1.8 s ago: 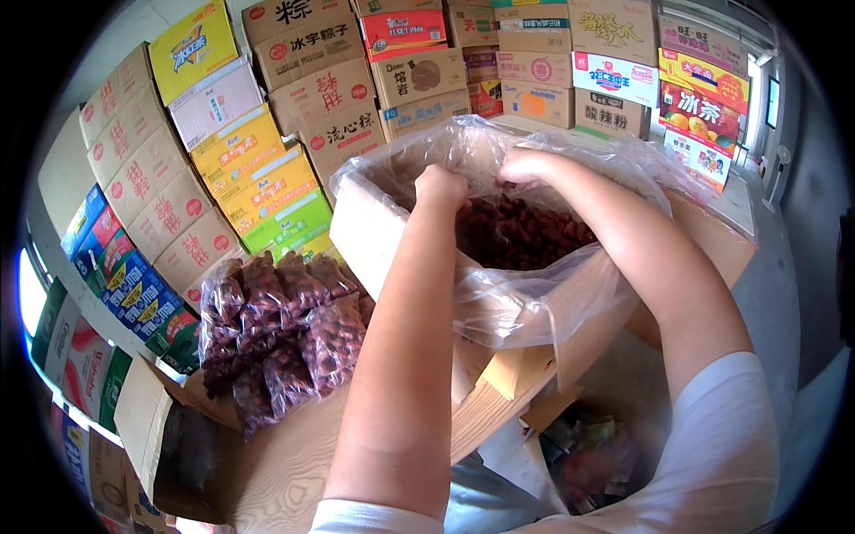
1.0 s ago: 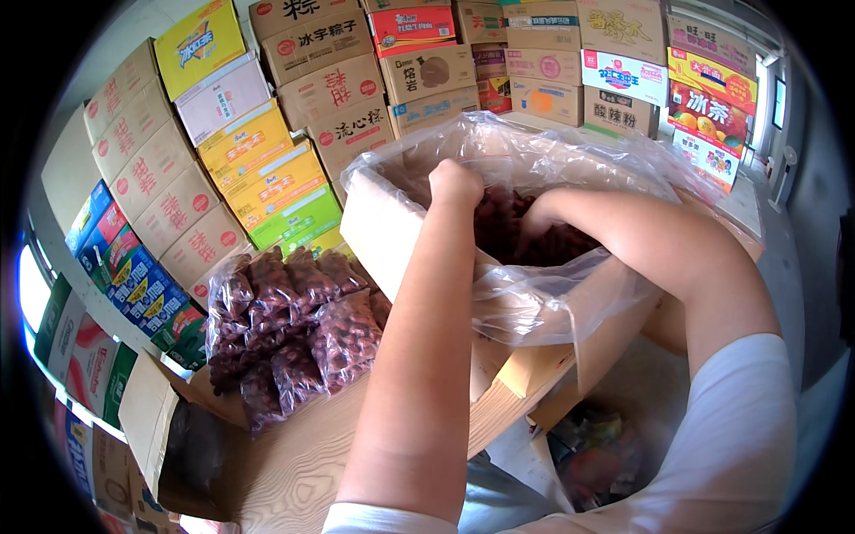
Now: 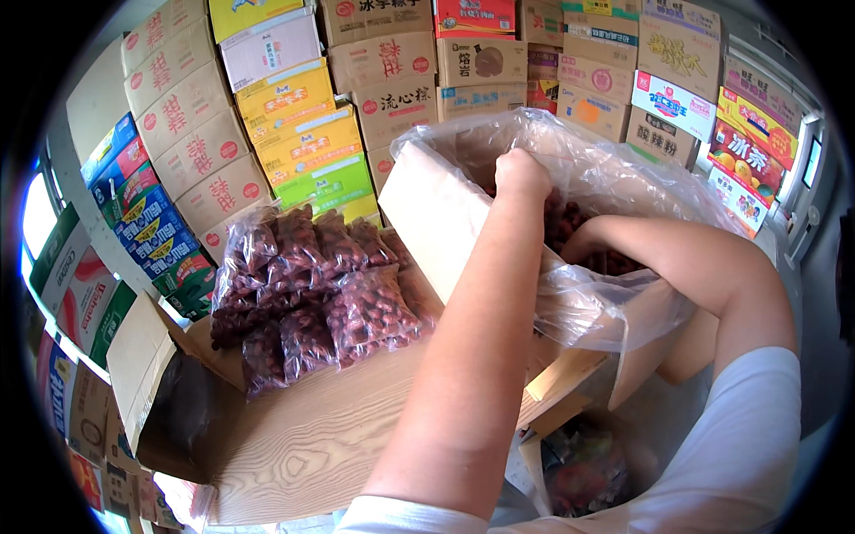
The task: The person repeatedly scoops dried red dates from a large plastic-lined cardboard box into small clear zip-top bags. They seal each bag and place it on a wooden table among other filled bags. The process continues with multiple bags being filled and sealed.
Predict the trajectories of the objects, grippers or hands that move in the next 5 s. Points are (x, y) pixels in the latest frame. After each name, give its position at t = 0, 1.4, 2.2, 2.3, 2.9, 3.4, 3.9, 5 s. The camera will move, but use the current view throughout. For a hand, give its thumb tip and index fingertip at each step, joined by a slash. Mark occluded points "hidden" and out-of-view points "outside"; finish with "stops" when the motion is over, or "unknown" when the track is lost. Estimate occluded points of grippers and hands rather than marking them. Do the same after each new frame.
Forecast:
clear zip-top bag of red dates: (554, 218) (550, 213) (540, 216) (540, 214) (544, 220) (540, 219) (541, 217) (533, 212)
handful of dried red dates: hidden hidden hidden hidden (585, 151) (549, 152) (546, 150) hidden
left hand: (538, 173)/(527, 172) (535, 177)/(528, 177) (515, 174)/(514, 175) (516, 172)/(516, 173) (539, 181)/(528, 177) (546, 185)/(538, 182) (541, 180)/(539, 178) (512, 173)/(522, 175)
right hand: (552, 277)/(567, 272) (542, 286)/(541, 289) (560, 299)/(533, 300) (564, 294)/(533, 293) (582, 159)/(564, 148) (525, 136)/(531, 136) (529, 134)/(526, 131) (557, 165)/(563, 170)

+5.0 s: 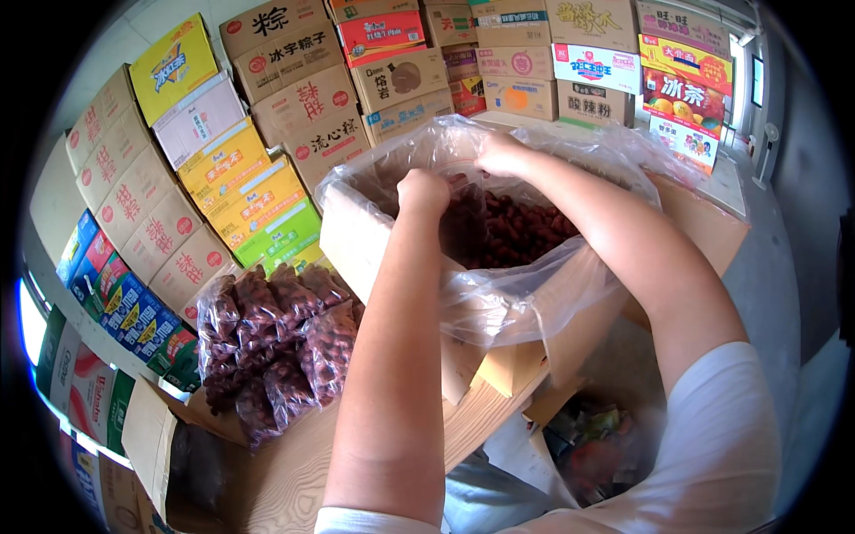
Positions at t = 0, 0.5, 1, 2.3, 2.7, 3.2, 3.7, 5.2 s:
clear zip-top bag of red dates: (462, 216) (431, 152) (262, 289) (310, 472) (327, 459) (333, 445) (340, 440) (315, 421)
left hand: (430, 186)/(442, 185) (373, 129)/(376, 121) (171, 246)/(193, 238) (274, 483)/(257, 466) (355, 492)/(299, 457) (342, 466)/(325, 440) (374, 476)/(346, 447) (334, 468)/(326, 453)
right hand: (475, 164)/(483, 167) (454, 99)/(463, 99) (256, 180)/(279, 163) (302, 425)/(312, 414) (310, 416)/(320, 423) (354, 486)/(331, 420) (346, 473)/(341, 419) (326, 457)/(319, 402)

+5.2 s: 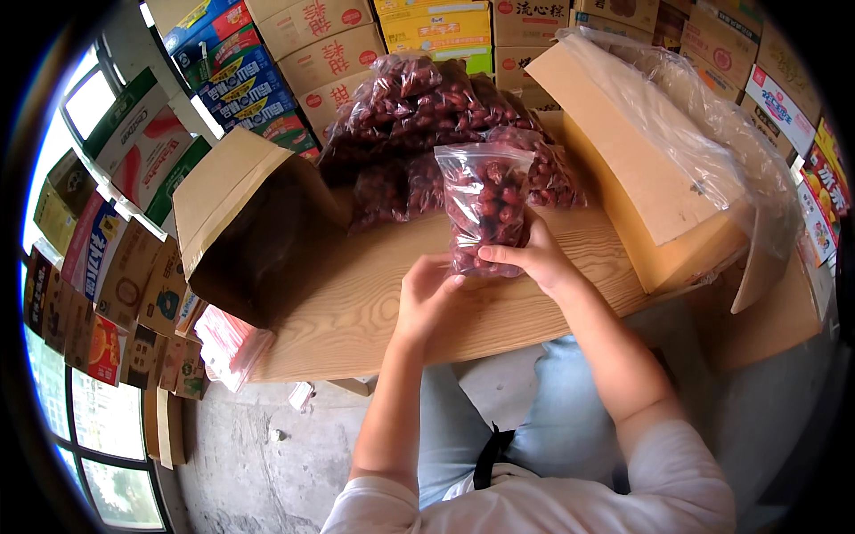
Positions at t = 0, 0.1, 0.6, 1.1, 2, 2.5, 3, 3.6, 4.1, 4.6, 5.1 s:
clear zip-top bag of red dates: (485, 211) (493, 215) (501, 221) (504, 222) (495, 227) (499, 225) (494, 230) (503, 227) (489, 236) (476, 245) (478, 247)
left hand: (461, 277)/(456, 258) (462, 277)/(455, 265) (464, 282)/(451, 267) (464, 280)/(462, 263) (453, 282)/(463, 267) (448, 284)/(449, 260) (450, 283)/(451, 279) (441, 282)/(443, 260) (472, 300)/(459, 266) (481, 303)/(462, 265) (473, 297)/(458, 257)
right hand: (483, 253)/(491, 198) (487, 254)/(492, 208) (488, 262)/(495, 215) (492, 260)/(501, 217) (486, 268)/(498, 218) (492, 265)/(495, 221) (488, 272)/(490, 225) (488, 272)/(496, 220) (482, 287)/(490, 233) (476, 298)/(480, 237) (476, 303)/(482, 234)

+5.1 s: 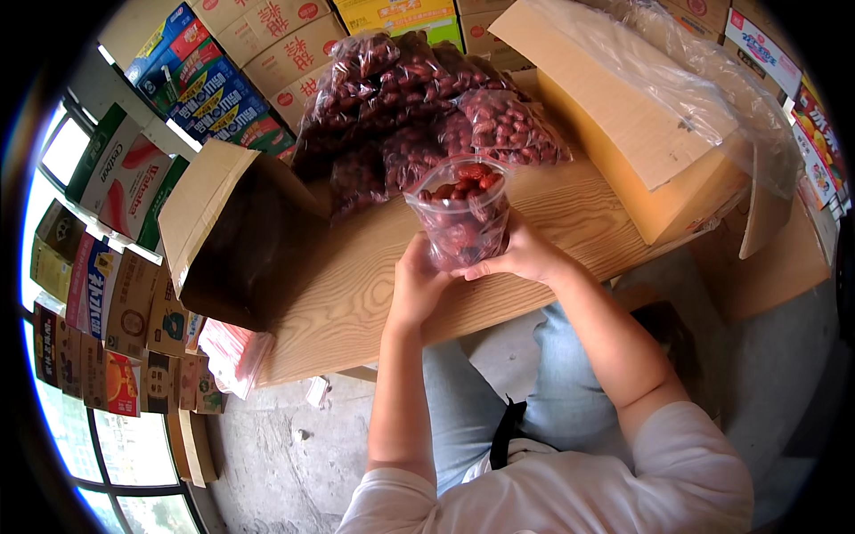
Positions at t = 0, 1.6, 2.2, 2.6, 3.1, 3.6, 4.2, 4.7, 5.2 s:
clear zip-top bag of red dates: (462, 216) (425, 214) (417, 227) (423, 226) (404, 226) (392, 228) stops
left hand: (465, 268)/(444, 229) (464, 262)/(430, 222) (448, 260)/(409, 223) (455, 262)/(408, 223) (439, 256)/(387, 222) (426, 253)/(372, 226) stops
right hand: (466, 274)/(465, 201) (470, 277)/(461, 214) (469, 272)/(462, 236) (472, 270)/(463, 249) (470, 265)/(472, 243) (469, 252)/(468, 235) (471, 266)/(469, 244) (470, 259)/(477, 238) (474, 249)/(469, 226)

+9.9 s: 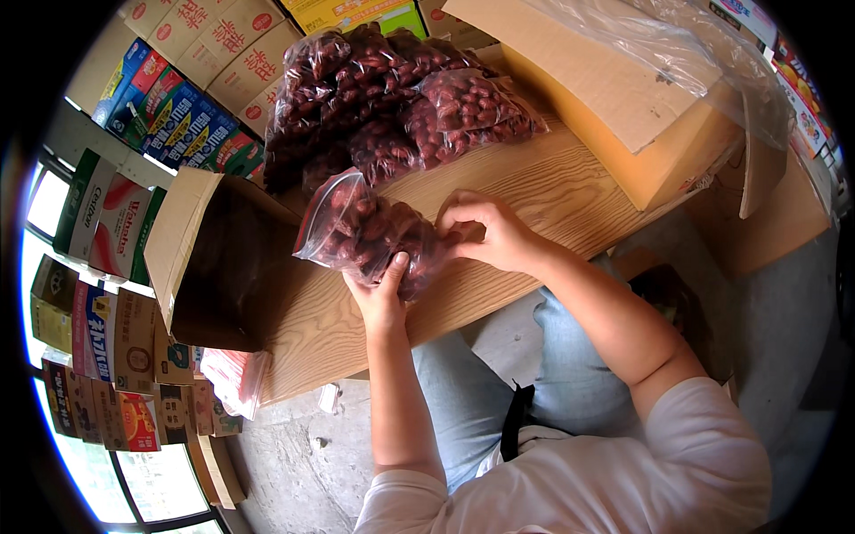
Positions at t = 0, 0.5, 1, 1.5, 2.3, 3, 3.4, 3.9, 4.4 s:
clear zip-top bag of red dates: (367, 234) (366, 233) (363, 237) (371, 237) (399, 225) (414, 216) (429, 214) stops
left hand: (405, 254)/(360, 228) (403, 254)/(356, 231) (391, 254)/(355, 231) (401, 260)/(363, 230) (437, 270)/(390, 223) (458, 270)/(424, 224) (453, 263)/(422, 223) (451, 264)/(419, 221) (446, 259)/(410, 214)
right hand: (449, 251)/(447, 236) (453, 248)/(455, 237) (448, 245)/(437, 224) (449, 252)/(437, 235) (444, 287)/(423, 226) (459, 268)/(440, 204) (460, 263)/(444, 196) (465, 263)/(446, 199) (455, 278)/(439, 198)

